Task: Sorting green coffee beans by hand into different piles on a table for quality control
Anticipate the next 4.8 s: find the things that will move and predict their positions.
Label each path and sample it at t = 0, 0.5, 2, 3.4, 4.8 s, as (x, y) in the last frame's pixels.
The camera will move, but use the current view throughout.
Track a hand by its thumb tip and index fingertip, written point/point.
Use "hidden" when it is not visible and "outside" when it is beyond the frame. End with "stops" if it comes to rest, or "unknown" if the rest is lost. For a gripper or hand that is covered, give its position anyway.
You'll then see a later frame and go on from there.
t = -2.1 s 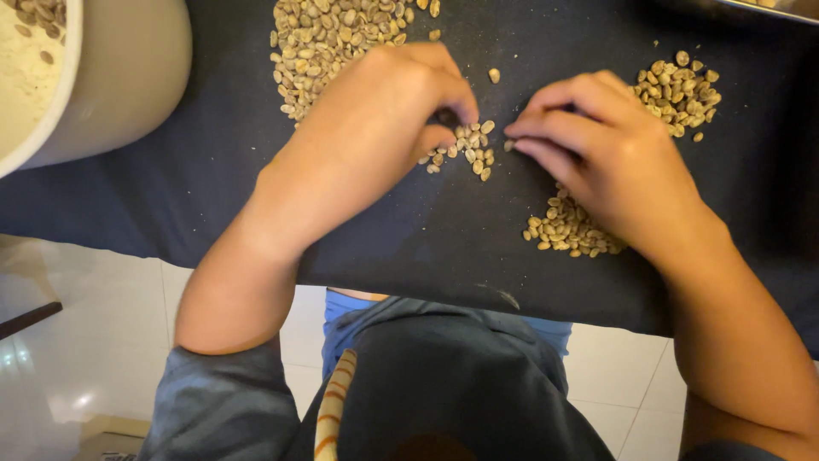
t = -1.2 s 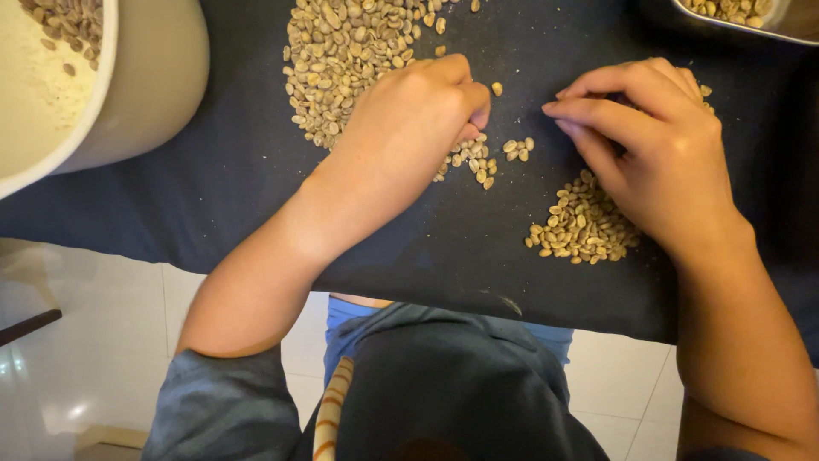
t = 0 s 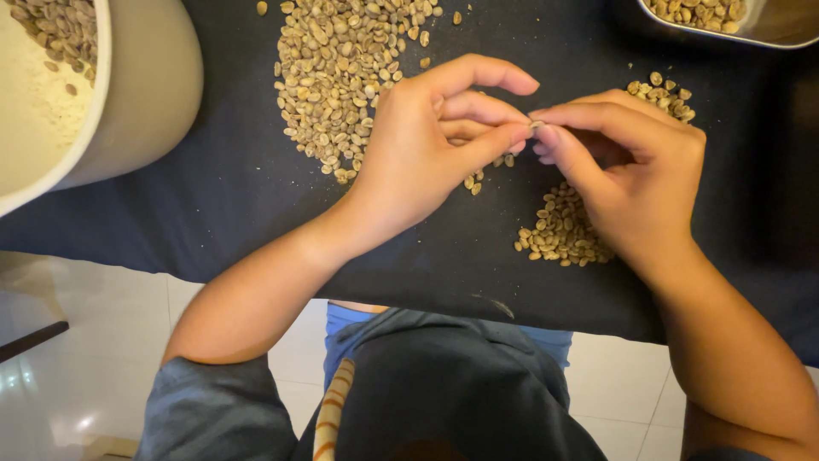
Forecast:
single green coffee bean: (535, 125) (547, 204) hidden hidden hidden
left hand: (528, 132)/(533, 91) (474, 73)/(489, 55) (443, 154)/(428, 132) (444, 164)/(456, 162) (474, 148)/(468, 129)
right hand: (538, 125)/(538, 120) (558, 214)/(550, 205) (540, 198)/(525, 182) (504, 173)/(495, 166) (479, 192)/(480, 180)

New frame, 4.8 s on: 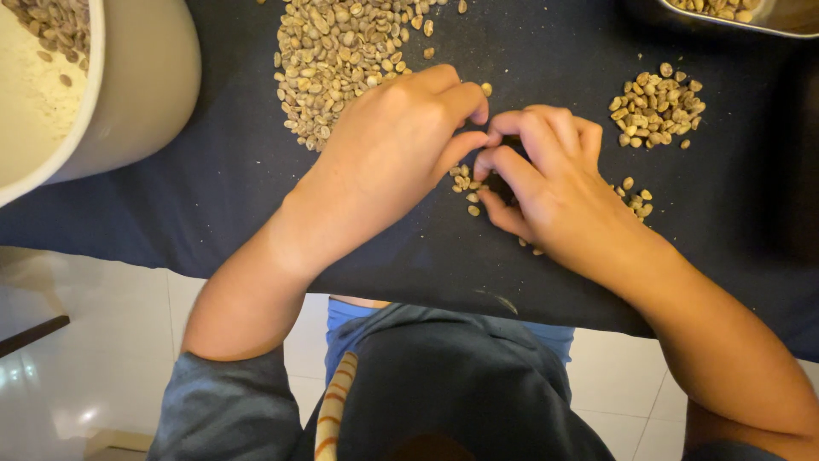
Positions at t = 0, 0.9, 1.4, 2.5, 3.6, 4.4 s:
left hand: (479, 139)/(473, 120) (474, 122)/(463, 107) (443, 190)/(448, 192) (525, 126)/(549, 94) (484, 104)/(475, 103) (429, 124)/(457, 95)
right hand: (483, 185)/(485, 173) (609, 109)/(626, 102) (608, 102)/(616, 98) (602, 102)/(598, 121) (514, 158)/(525, 154) (534, 161)/(478, 135)

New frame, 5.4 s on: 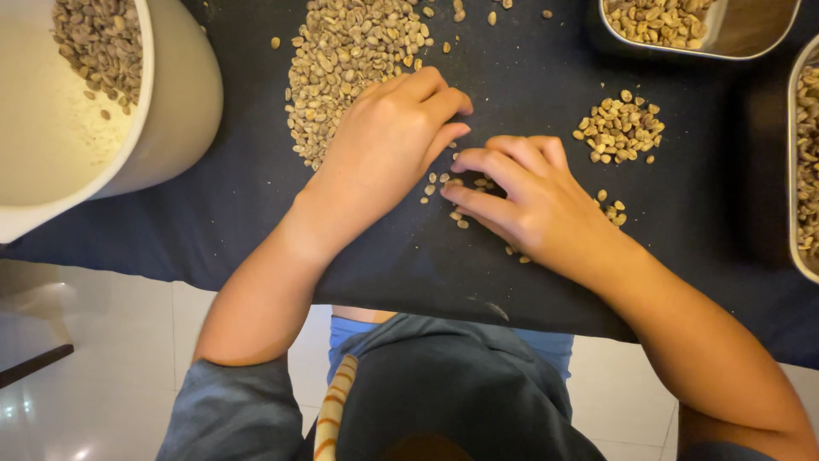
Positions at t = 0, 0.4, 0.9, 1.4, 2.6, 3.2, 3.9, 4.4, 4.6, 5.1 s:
batch of green coffee beans: hidden hidden hidden hidden hidden hidden (403, 132) (410, 120) (412, 116) (434, 153)
left hand: (461, 127)/(460, 112) (465, 125)/(462, 109) (464, 118)/(463, 110) (487, 146)/(510, 102) (627, 294)/(638, 259) (614, 305)/(641, 262) (443, 148)/(448, 142) (446, 130)/(448, 123) (462, 135)/(457, 120) (477, 149)/(479, 133)
right hand: (461, 203)/(445, 188) (463, 189)/(460, 184) (452, 211)/(459, 203) (606, 129)/(624, 121) (671, 74)/(660, 68) (642, 92)/(632, 86) (615, 101)/(601, 100) (613, 108)/(600, 103) (598, 118)/(586, 110) (579, 133)/(564, 123)

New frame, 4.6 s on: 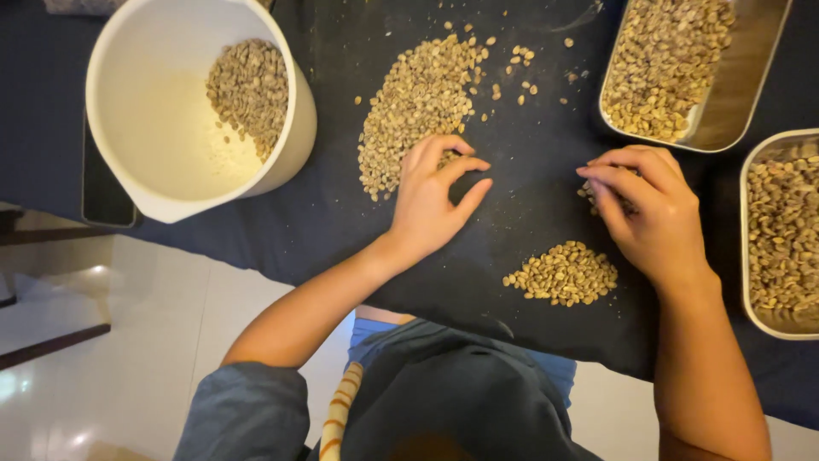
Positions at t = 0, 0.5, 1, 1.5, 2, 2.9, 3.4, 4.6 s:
batch of green coffee beans: (450, 161) (464, 191) (472, 214) (492, 205) (487, 192) (486, 217) stops
left hand: (487, 179)/(485, 167) (497, 191)/(501, 179) (511, 225)/(522, 214) (518, 237)/(521, 218) (521, 219)/(514, 189) (519, 193)/(517, 192) (491, 224)/(487, 215) (490, 190)/(483, 187)
right hand: (595, 178)/(585, 172) (579, 188)/(567, 179) (574, 196)/(562, 186) (572, 198)/(562, 191) (572, 198)/(561, 190) (535, 215)/(528, 200) (521, 210)/(510, 205) (518, 219)/(506, 214)

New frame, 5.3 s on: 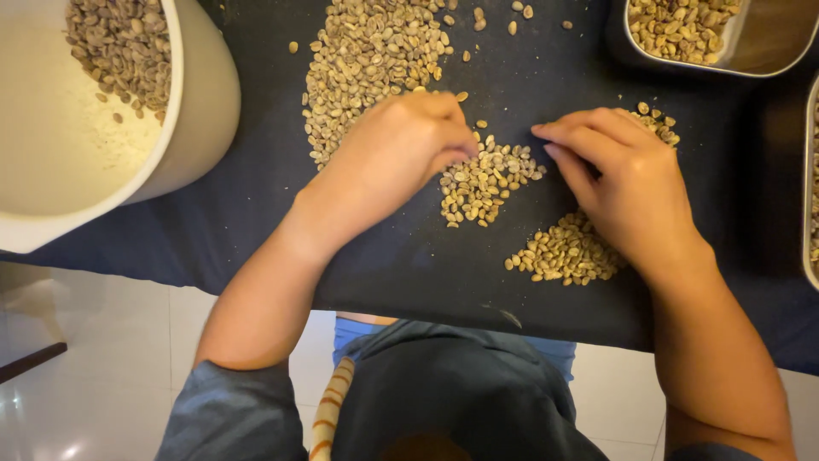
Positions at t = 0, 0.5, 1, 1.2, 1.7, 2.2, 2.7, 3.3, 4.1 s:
left hand: (471, 161)/(471, 152) (458, 123)/(458, 121) (458, 144)/(453, 153) (456, 143)/(454, 148) (461, 138)/(462, 129) (477, 138)/(470, 126) (463, 182)/(452, 171) (499, 139)/(480, 130) (489, 129)/(467, 131)
right hand: (550, 144)/(537, 129) (509, 163)/(482, 148) (497, 158)/(496, 147) (510, 149)/(503, 147) (496, 166)/(505, 153) (514, 157)/(519, 150) (496, 179)/(495, 168) (536, 142)/(528, 151) (599, 113)/(556, 105)

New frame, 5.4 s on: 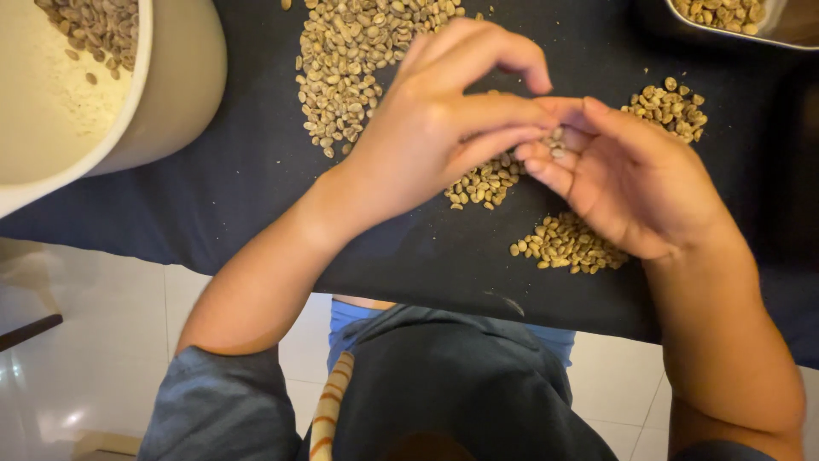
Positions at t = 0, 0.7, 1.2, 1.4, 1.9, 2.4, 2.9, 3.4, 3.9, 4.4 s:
small handful of green coffee beans: (555, 142) (586, 125) (589, 122) (575, 133) (612, 115) hidden hidden hidden hidden hidden
left hand: (550, 134)/(552, 116) (467, 145)/(460, 136) (483, 129)/(461, 130) (535, 128)/(504, 124) (495, 82)/(490, 86) (468, 125)/(459, 116) (463, 123)/(458, 118) (483, 98)/(459, 116) (483, 91)/(470, 100) (517, 107)/(507, 104)
right hand: (588, 103)/(530, 107) (609, 98)/(581, 99) (611, 99)/(583, 97) (597, 106)/(563, 104) (600, 126)/(593, 99) (658, 119)/(646, 122) (604, 140)/(606, 132) (548, 158)/(557, 144) (532, 156)/(536, 143) (552, 141)/(563, 136)

